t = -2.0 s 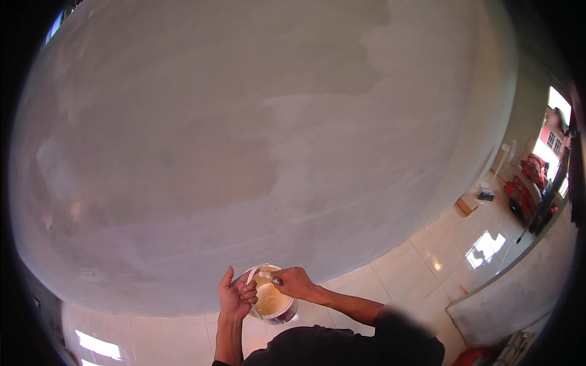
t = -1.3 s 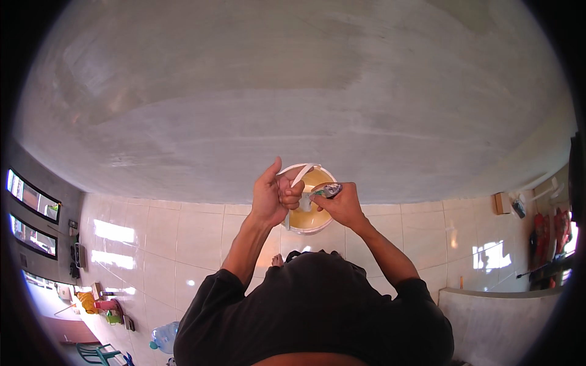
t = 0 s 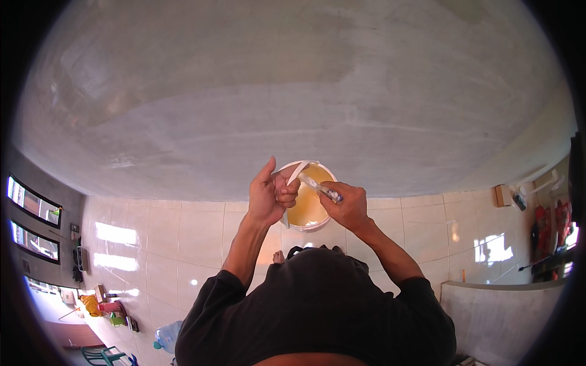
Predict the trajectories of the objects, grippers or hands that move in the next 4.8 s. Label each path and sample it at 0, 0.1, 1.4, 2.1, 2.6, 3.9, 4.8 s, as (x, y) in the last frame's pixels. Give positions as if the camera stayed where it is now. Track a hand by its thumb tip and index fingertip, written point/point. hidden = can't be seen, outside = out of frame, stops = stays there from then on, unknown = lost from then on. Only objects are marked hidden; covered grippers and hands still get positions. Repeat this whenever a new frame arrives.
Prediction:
wide paintbrush: (317, 187) (315, 195) (447, 39) (333, 3) (483, 50) (381, 18) (512, 67)
left hand: (271, 156)/(309, 166) (270, 155)/(310, 166) (248, 160)/(285, 164) (252, 163)/(290, 168) (253, 165)/(287, 169) (254, 166)/(290, 169) (247, 161)/(285, 164)
right hand: (320, 196)/(323, 187) (316, 198)/(319, 192) (460, 49)/(459, 47) (349, 9)/(356, 1) (481, 50)/(483, 52) (388, 28)/(393, 26) (511, 64)/(510, 66)

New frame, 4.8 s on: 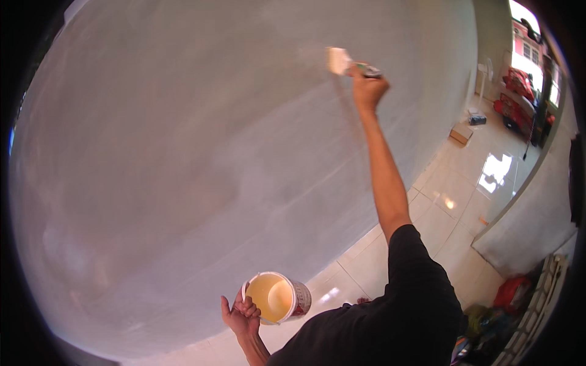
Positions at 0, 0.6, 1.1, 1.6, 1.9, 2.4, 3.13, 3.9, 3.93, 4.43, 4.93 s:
white paint bucket: (276, 298) (261, 307) (255, 311) (264, 304) (264, 302) (264, 307) (263, 308) (260, 307) (260, 307) (267, 307) (270, 303)
wide paintbrush: (352, 67) (283, 267) (274, 297) (270, 300) (273, 297) (275, 295) (274, 290) (274, 301) (275, 302) (273, 289) (307, 168)
right hand: (348, 67)/(350, 68) (288, 262)/(286, 257) (275, 299)/(275, 293) (277, 300)/(278, 299) (279, 296)/(281, 296) (277, 297)/(276, 294) (277, 294)/(273, 287) (275, 303)/(276, 297) (274, 305)/(276, 300) (279, 293)/(277, 285) (314, 174)/(313, 169)

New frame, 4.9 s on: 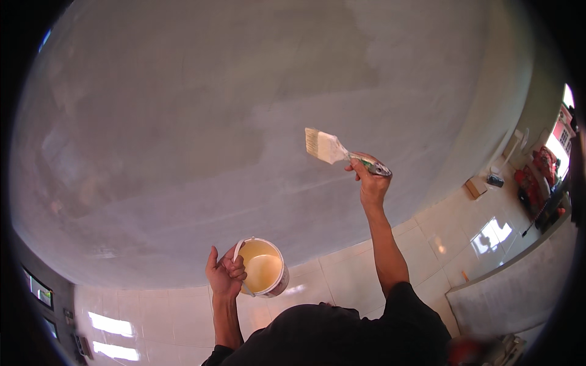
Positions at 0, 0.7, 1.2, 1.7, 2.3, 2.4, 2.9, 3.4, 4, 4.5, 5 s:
wide paintbrush: (345, 154) (330, 114) (345, 107) (329, 120) (390, 122) (401, 124) (257, 126) (416, 109) (292, 120) (365, 169) (276, 260)
right hand: (350, 161)/(350, 156) (328, 122)/(334, 118) (352, 110)/(353, 109) (328, 128)/(334, 122) (391, 125)/(392, 124) (399, 125)/(400, 125) (266, 131)/(270, 122) (415, 110)/(417, 109) (299, 126)/(303, 121) (372, 172)/(371, 170) (278, 260)/(281, 255)

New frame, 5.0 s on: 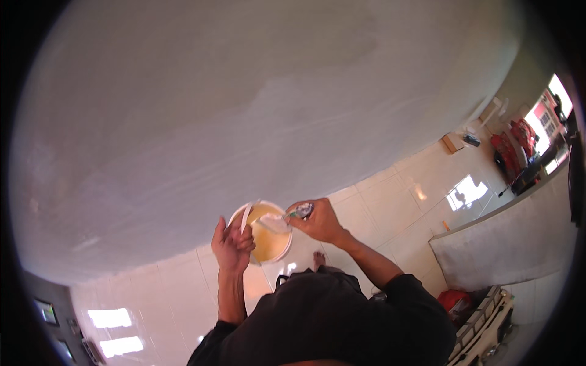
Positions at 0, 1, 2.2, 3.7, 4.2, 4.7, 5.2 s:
white paint bucket: (262, 232) (284, 242) (298, 236) (289, 241) (292, 235) stops
wide paintbrush: (286, 219) (276, 232) (295, 217) (297, 229) (298, 214) (294, 236) (304, 214)
left hand: (220, 216)/(252, 209) (236, 220)/(274, 213) (242, 214)/(280, 206) (254, 207)/(289, 201) (249, 213)/(284, 206) (247, 211)/(284, 203) (242, 215)/(279, 205)
right hand: (289, 218)/(290, 212) (278, 234)/(280, 232) (301, 225)/(300, 215) (297, 229)/(297, 226) (302, 221)/(297, 209) (296, 236)/(295, 231) (310, 220)/(307, 211)

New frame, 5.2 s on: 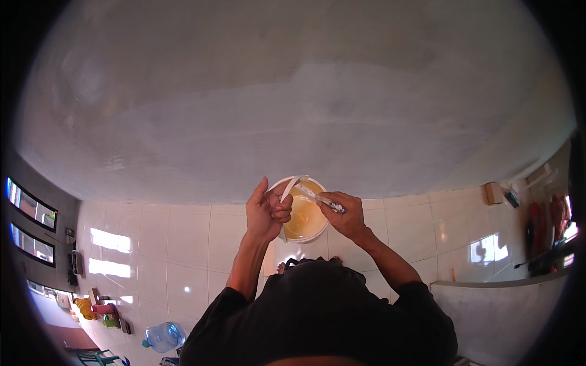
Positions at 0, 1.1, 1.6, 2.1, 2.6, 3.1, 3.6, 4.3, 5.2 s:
white paint bucket: (299, 210) (298, 212) (294, 214) (293, 212) (292, 216) (304, 212) (316, 209) (319, 205) (191, 274)
wide paintbrush: (319, 198) (444, 106) (313, 80) (451, 104) (330, 74) (471, 114) (407, 137) (366, 127) (225, 147)
left hand: (263, 177)/(298, 180) (240, 191)/(273, 185) (238, 193)/(271, 188) (234, 196)/(266, 187) (231, 189)/(264, 186) (240, 195)/(272, 187) (263, 194)/(289, 181) (264, 199)/(287, 183) (150, 278)/(165, 261)
right hand: (321, 205)/(322, 196) (442, 108)/(444, 106) (318, 87)/(323, 79) (445, 104)/(447, 104) (335, 81)/(339, 72) (469, 116)/(470, 115) (420, 138)/(416, 139) (379, 122)/(375, 124) (234, 134)/(234, 140)

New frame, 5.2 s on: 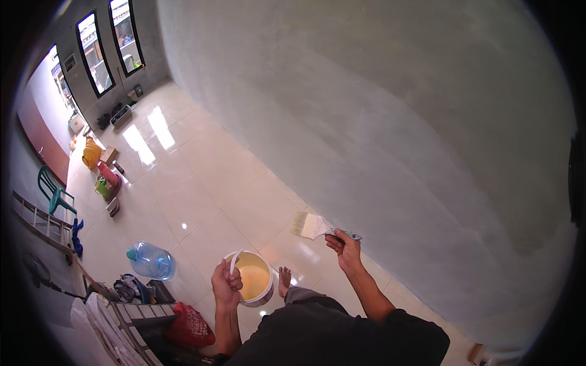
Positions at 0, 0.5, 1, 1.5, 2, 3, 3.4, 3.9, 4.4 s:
white paint bucket: (249, 279) (208, 233) (200, 213) (198, 223) (200, 217) (190, 193) (194, 191) (211, 207) (211, 212)
wide paintbrush: (326, 230) (286, 197) (281, 211) (281, 253) (292, 255) (244, 227) (241, 228) (261, 240) (244, 232)
left hand: (220, 259)/(238, 258) (185, 216)/(201, 219) (193, 188)/(203, 197) (194, 194)/(202, 205) (195, 191)/(206, 201) (195, 179)/(203, 189) (197, 172)/(203, 182) (215, 182)/(222, 193) (204, 183)/(216, 194)
right hand: (337, 230)/(334, 230) (300, 198)/(296, 199) (293, 219)/(292, 218) (289, 268)/(288, 265) (300, 270)/(298, 267) (247, 240)/(247, 239) (245, 241)/(244, 239) (266, 251)/(266, 248) (250, 237)/(253, 237)

